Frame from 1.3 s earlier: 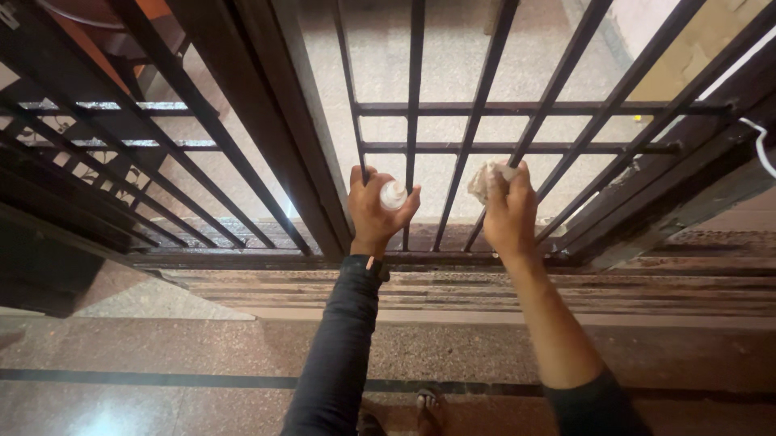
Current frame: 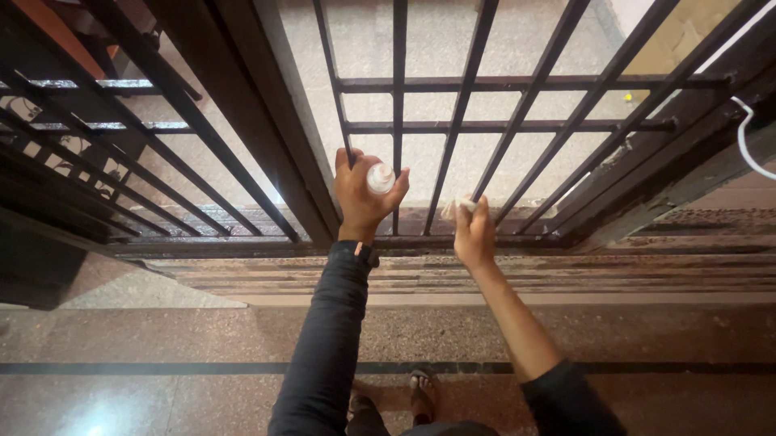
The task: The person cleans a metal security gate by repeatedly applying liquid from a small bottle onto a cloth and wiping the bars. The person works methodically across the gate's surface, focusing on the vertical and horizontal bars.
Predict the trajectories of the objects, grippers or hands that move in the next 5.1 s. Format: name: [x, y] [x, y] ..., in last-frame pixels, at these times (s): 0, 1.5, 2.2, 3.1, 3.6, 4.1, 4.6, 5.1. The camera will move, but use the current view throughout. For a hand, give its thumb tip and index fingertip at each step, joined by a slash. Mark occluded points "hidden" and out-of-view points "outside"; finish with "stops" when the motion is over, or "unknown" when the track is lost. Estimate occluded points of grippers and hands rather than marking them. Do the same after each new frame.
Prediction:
off-white cleaning cloth: [460, 210] [533, 153] [517, 174] [516, 177] [519, 176] [518, 177] [517, 182] [513, 186]
right hand: [459, 202]/[461, 199] [541, 145]/[541, 141] [526, 163]/[523, 163] [520, 166]/[525, 167] [522, 164]/[527, 165] [523, 165]/[526, 166] [521, 173]/[525, 171] [516, 176]/[523, 174]

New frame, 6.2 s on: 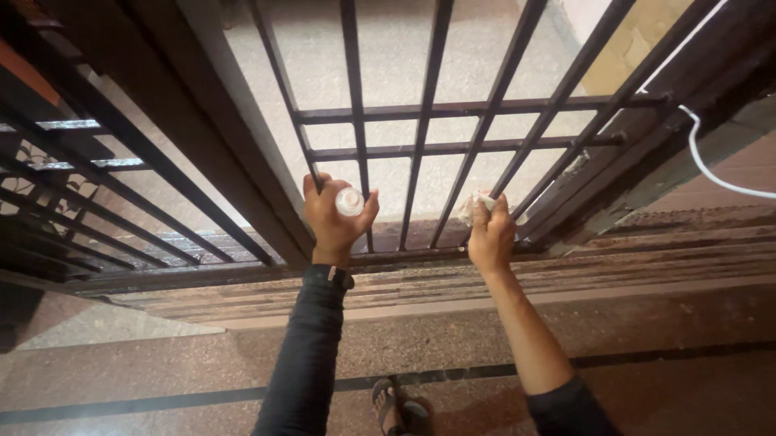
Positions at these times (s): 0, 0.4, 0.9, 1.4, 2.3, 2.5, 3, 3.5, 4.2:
off-white cleaning cloth: [478, 208] [477, 213] [568, 201] [547, 170] [526, 196] stops
right hand: [479, 199]/[481, 195] [476, 205]/[480, 201] [568, 209]/[570, 196] [549, 163]/[547, 164] [528, 189]/[532, 188] [529, 187]/[532, 186] [527, 189]/[527, 191] stops

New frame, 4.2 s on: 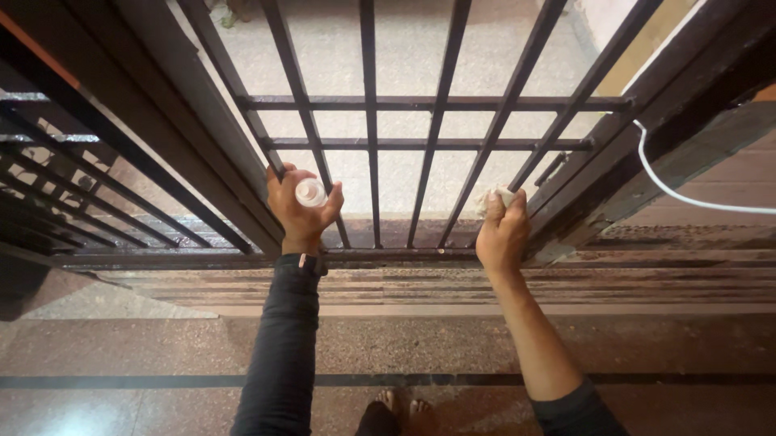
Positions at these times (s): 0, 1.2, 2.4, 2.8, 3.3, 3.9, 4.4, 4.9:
off-white cleaning cloth: [495, 200] [494, 200] [492, 202] [491, 202] [513, 170] [491, 204] [508, 182] [563, 174]
right hand: [495, 192]/[497, 194] [495, 191]/[503, 189] [491, 194]/[505, 190] [491, 194]/[510, 191] [518, 165]/[515, 164] [488, 198]/[493, 197] [506, 180]/[512, 177] [561, 166]/[579, 153]

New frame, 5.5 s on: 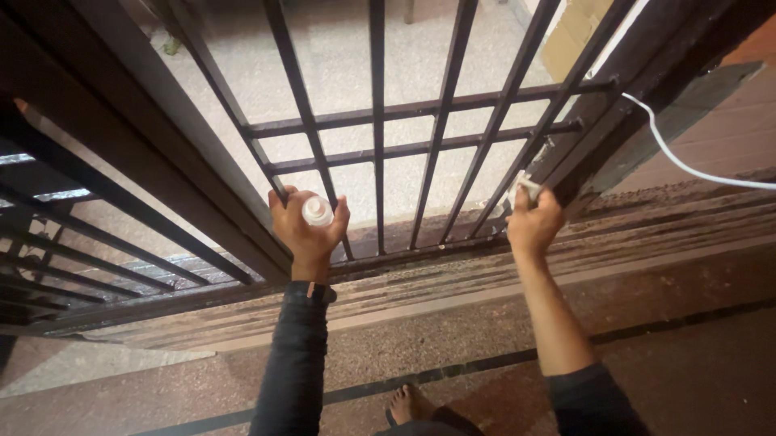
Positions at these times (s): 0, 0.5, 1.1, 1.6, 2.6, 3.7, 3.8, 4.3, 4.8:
off-white cleaning cloth: [523, 189] [548, 156] [531, 177] [540, 164] [510, 203] [543, 156] [535, 167] [497, 225] [607, 92]
right hand: [520, 187]/[522, 186] [553, 152]/[556, 139] [528, 176]/[530, 177] [537, 163]/[540, 163] [511, 202]/[511, 200] [547, 154]/[551, 144] [533, 167]/[532, 163] [501, 222]/[501, 206] [613, 90]/[625, 61]

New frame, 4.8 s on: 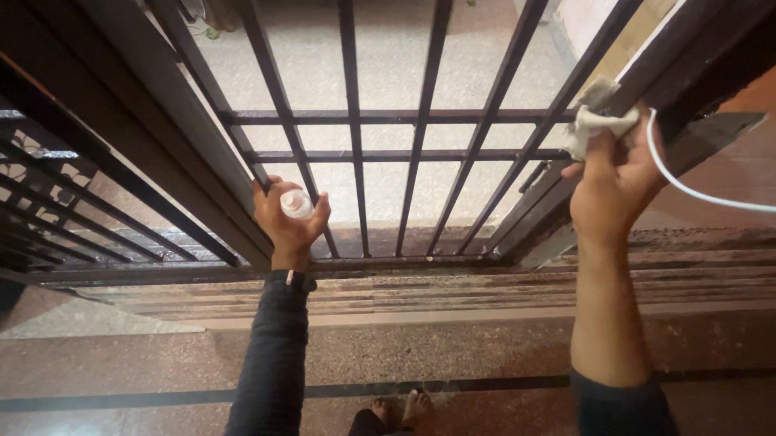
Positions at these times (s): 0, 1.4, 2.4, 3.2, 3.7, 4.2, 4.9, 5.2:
off-white cleaning cloth: [597, 121] [486, 201] [460, 249] [446, 180] [429, 234] [427, 236] [431, 230] [422, 249]
right hand: [602, 119]/[618, 92] [493, 201]/[494, 182] [462, 252]/[466, 243] [453, 173]/[446, 168] [433, 229]/[429, 228] [427, 232]/[427, 226] [435, 221]/[431, 223] [423, 246]/[425, 240]

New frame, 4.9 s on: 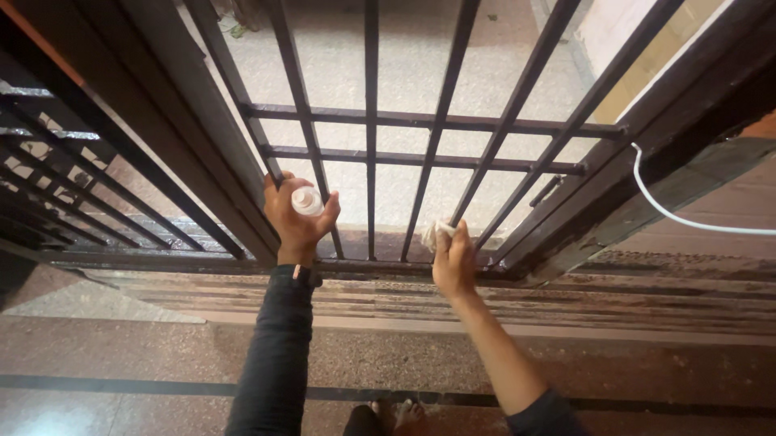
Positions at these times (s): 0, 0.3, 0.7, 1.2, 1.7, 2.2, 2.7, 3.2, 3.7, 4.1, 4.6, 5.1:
off-white cleaning cloth: [436, 235] [426, 254] [438, 227] [447, 221] [428, 253] [433, 223] [409, 213] [395, 234] [404, 202] [401, 219] [407, 185] [404, 213]
right hand: [441, 227]/[437, 229] [427, 251]/[430, 245] [439, 222]/[436, 219] [446, 213]/[446, 213] [433, 256]/[439, 244] [429, 231]/[438, 210] [406, 201]/[402, 208] [393, 234]/[398, 220] [403, 192]/[400, 201] [400, 210]/[400, 213] [409, 174]/[406, 185] [400, 203]/[401, 208]

